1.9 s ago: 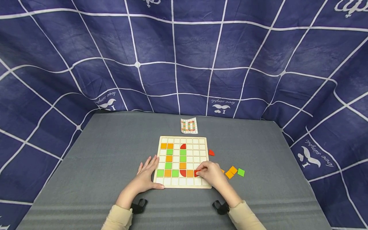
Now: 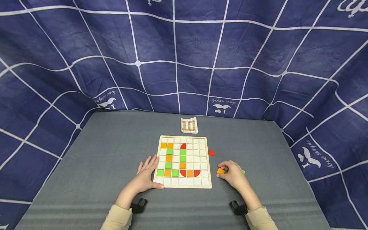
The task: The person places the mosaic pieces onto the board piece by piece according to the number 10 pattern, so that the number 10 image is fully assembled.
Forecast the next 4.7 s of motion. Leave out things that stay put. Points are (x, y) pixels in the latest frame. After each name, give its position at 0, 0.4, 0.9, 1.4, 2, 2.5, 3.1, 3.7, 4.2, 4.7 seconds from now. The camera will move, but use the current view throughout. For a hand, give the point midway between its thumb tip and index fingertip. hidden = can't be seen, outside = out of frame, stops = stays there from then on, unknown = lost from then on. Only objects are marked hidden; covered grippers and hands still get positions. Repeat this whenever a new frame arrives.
orange square tile: (221, 171) (221, 169) (210, 161) (199, 165) stops
right hand: (217, 174) (217, 171) (209, 163) (197, 167) (196, 169) (195, 168) (215, 160) (238, 164) (240, 175) (242, 175)

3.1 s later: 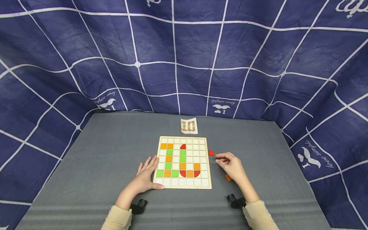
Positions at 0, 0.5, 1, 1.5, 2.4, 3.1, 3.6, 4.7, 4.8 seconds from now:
green square tile: (242, 173) (242, 173) (241, 172) (243, 172) (207, 154) (196, 159) stops
right hand: (215, 161) (238, 164) (240, 175) (242, 175) (207, 156) (195, 160) (199, 157) (232, 172) (232, 173)

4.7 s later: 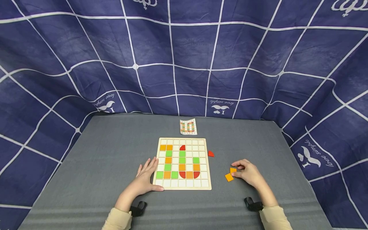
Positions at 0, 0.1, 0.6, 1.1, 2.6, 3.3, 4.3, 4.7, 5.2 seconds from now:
orange square tile: (233, 171) (233, 171) (234, 171) (214, 157) (195, 153) stops
red quarter-circle tile: (210, 154) (210, 154) (210, 154) (210, 154) (210, 154) (210, 154) (211, 152) (207, 145) (197, 144)
right hand: (231, 172) (231, 173) (232, 174) (215, 159) (194, 154) (210, 150) (209, 155) (205, 146) (196, 145)

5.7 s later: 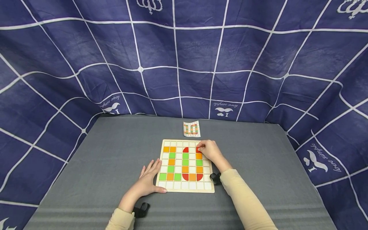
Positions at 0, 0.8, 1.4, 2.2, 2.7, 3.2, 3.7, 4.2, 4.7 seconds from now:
orange square tile: (232, 180) (232, 180) (232, 180) (231, 180) (220, 164) (197, 150) (193, 149) (192, 150) hidden
right hand: (196, 149) (203, 148) (227, 166) (227, 184) (215, 165) (195, 150) (191, 149) (190, 150) unknown

